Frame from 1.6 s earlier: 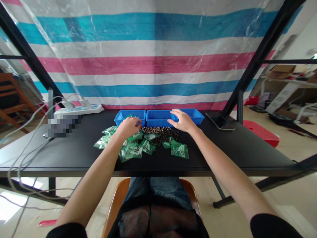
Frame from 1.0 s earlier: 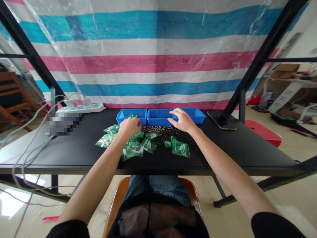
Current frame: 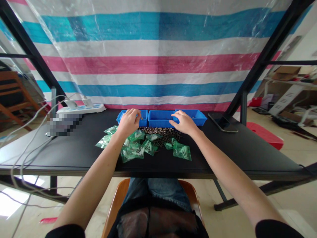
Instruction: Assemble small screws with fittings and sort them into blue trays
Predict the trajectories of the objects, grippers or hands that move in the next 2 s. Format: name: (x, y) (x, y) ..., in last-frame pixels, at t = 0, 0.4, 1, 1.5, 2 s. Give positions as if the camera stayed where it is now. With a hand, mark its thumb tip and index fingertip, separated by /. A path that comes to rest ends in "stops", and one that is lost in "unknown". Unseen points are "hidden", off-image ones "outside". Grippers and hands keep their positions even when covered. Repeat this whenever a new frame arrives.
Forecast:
small dark screw with fitting: hidden hidden hidden (145, 121) (155, 121)
left hand: (140, 116)/(141, 117) (142, 118)/(143, 119) (142, 117)/(144, 118) (146, 118)/(146, 120) (154, 120)/(153, 122)

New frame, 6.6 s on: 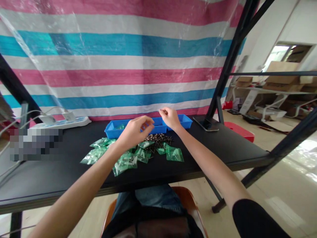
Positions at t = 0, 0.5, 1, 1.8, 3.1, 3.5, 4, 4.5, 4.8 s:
small dark screw with fitting: (159, 110) (152, 124) (149, 124) stops
left hand: (153, 129)/(154, 127) (152, 128)/(151, 127) (147, 127)/(148, 126) (147, 125)/(147, 126) stops
right hand: (160, 111)/(160, 115) (151, 121)/(153, 128) (151, 126)/(150, 124) (152, 127)/(151, 125) (153, 126)/(151, 126) (152, 127)/(151, 125) (151, 127)/(151, 126) (151, 126)/(151, 128) (150, 128)/(149, 124)

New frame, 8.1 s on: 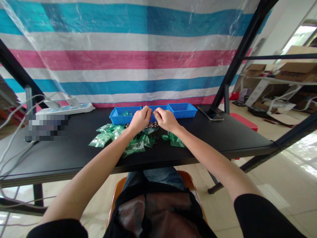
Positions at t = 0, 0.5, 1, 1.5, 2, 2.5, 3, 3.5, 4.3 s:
small dark screw with fitting: (153, 112) (152, 112) (182, 99) (181, 104) (181, 104) (180, 103) (180, 104) (179, 105) hidden
left hand: (151, 110)/(149, 116) (150, 110)/(150, 114) (143, 117)/(144, 118) (143, 121)/(146, 121) (145, 122)/(144, 122) (144, 121)/(142, 122) (144, 120)/(143, 120) (147, 118)/(147, 119) (148, 115)/(149, 115)
right hand: (154, 112)/(154, 115) (153, 114)/(153, 113) (183, 100)/(183, 100) (180, 104)/(180, 104) (180, 104)/(180, 104) (179, 104)/(179, 104) (179, 104)/(179, 105) (178, 105)/(179, 106) (153, 117)/(153, 116)

